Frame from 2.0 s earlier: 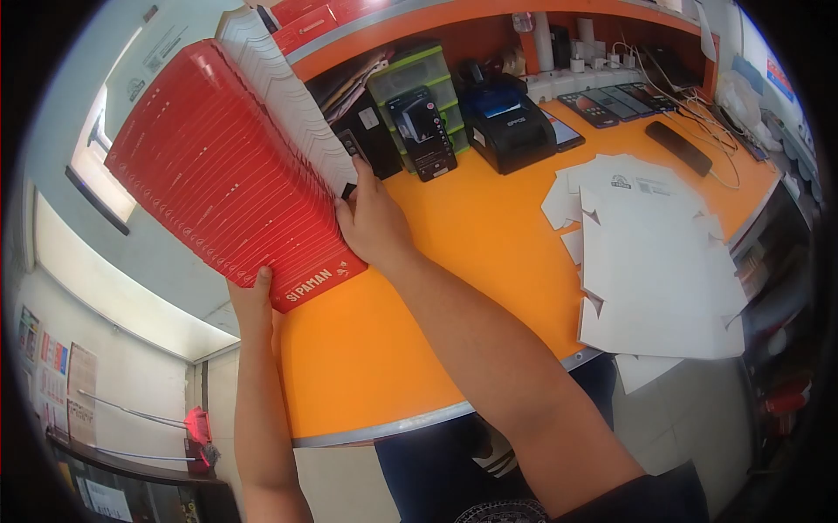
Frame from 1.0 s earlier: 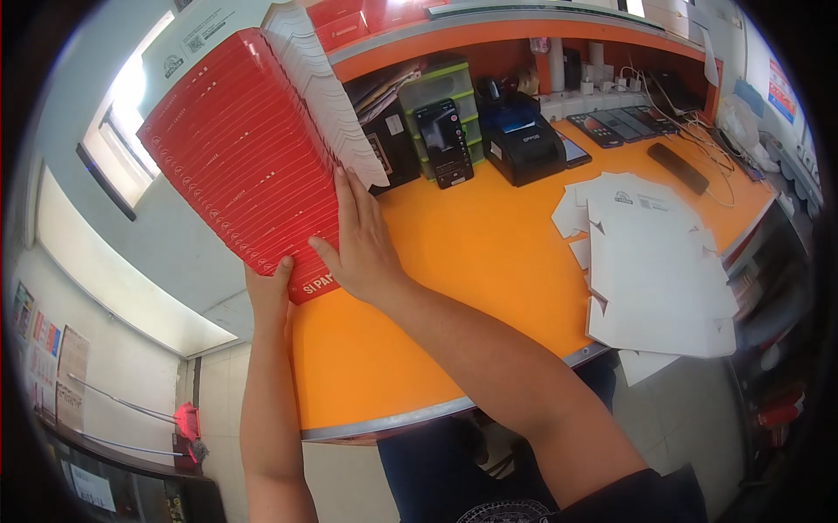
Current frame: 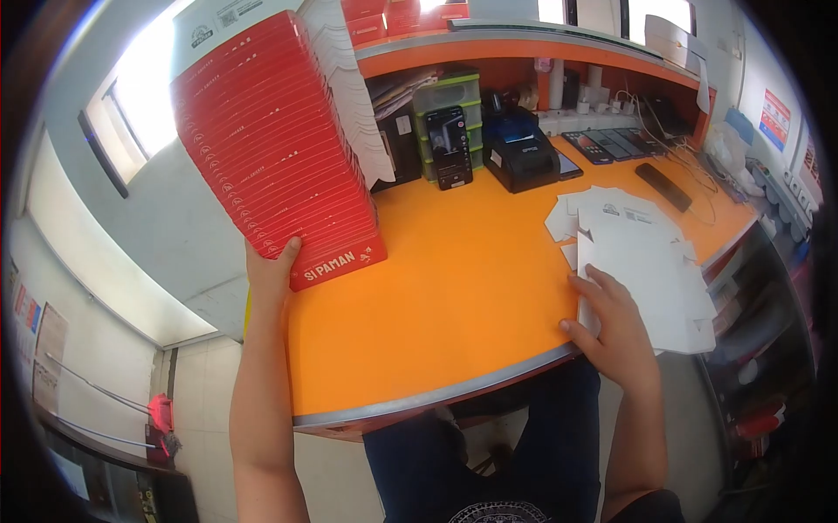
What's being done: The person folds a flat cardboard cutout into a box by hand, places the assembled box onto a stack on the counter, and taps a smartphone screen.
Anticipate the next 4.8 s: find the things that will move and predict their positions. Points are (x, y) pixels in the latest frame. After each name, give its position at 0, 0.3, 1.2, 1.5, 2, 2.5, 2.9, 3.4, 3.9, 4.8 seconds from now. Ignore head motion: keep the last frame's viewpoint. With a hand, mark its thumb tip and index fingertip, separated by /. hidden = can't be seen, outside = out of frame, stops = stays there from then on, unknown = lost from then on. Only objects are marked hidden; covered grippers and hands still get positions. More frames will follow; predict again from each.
red and white cardboard box cutout: (644, 275) (648, 275) (649, 273) (651, 265) (682, 235) (508, 294) (443, 328) (459, 370) (407, 367) (358, 359)
left hand: (299, 234)/(265, 212) (300, 234)/(265, 212) (300, 234)/(265, 213) (300, 234)/(264, 213) (299, 234)/(266, 213) (343, 358)/(318, 318) (381, 444)/(412, 383) (426, 451)/(444, 412) (374, 446)/(382, 403) (412, 451)/(389, 434)
right hand: (572, 322)/(583, 279) (593, 329)/(595, 295) (620, 319)/(625, 289) (645, 306)/(641, 288) (702, 357)/(704, 328) (560, 422)/(555, 396) (471, 480)/(464, 465) (514, 494)/(516, 484) (481, 501)/(478, 496) (452, 468)/(462, 463)

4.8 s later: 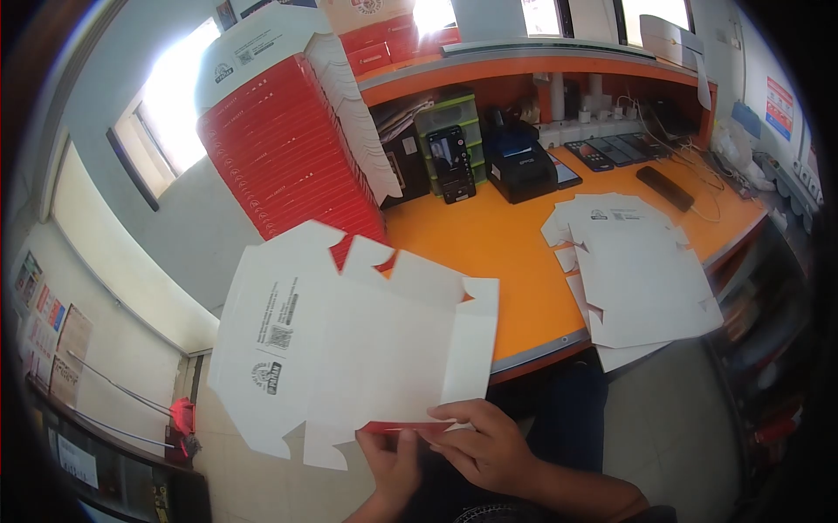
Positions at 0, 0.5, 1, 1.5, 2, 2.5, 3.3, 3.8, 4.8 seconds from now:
red and white cardboard box cutout: (360, 346) (355, 347) (350, 351) (359, 349) (422, 362) (531, 428) (494, 424) (477, 422) (476, 427)
left hand: (403, 431)/(386, 417) (410, 439)/(385, 410) (409, 445)/(389, 414) (408, 445)/(363, 415) (437, 475)/(412, 427) (472, 465)/(486, 426) (474, 411)/(474, 403) (475, 410)/(476, 394) (478, 405)/(474, 396)
right hand: (435, 445)/(444, 441) (428, 445)/(431, 437) (426, 448)/(424, 442) (431, 451)/(430, 444) (428, 486)/(428, 471) (464, 469)/(464, 449) (471, 442)/(456, 414) (421, 182)/(462, 165) (396, 202)/(431, 168)

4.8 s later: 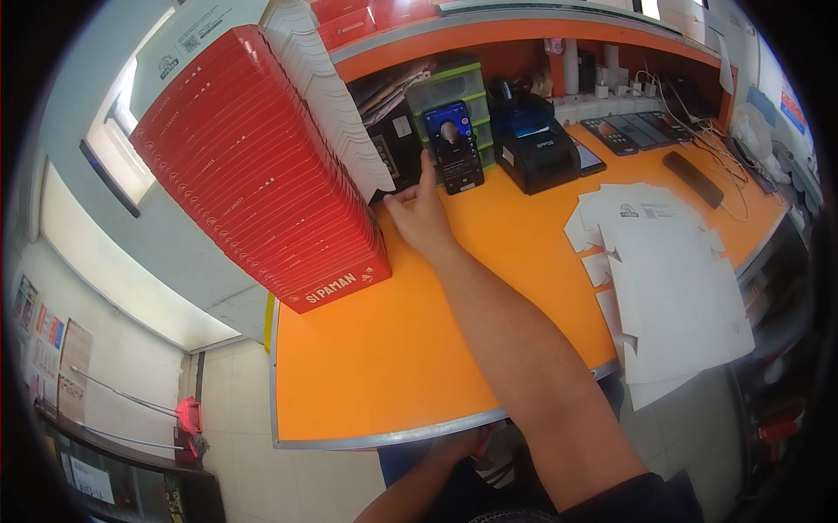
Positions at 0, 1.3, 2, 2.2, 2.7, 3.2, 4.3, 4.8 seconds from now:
red and white cardboard box cutout: (486, 442) (489, 431) (508, 411) (499, 427) (500, 431) (495, 433) (491, 434) (488, 435)
right hand: (388, 199)/(430, 154) (373, 214)/(398, 159) (543, 483)/(487, 488) (501, 444)/(498, 435) (495, 394)/(495, 384) (498, 392)/(502, 375) (491, 406)/(491, 395) (486, 409)/(486, 400)

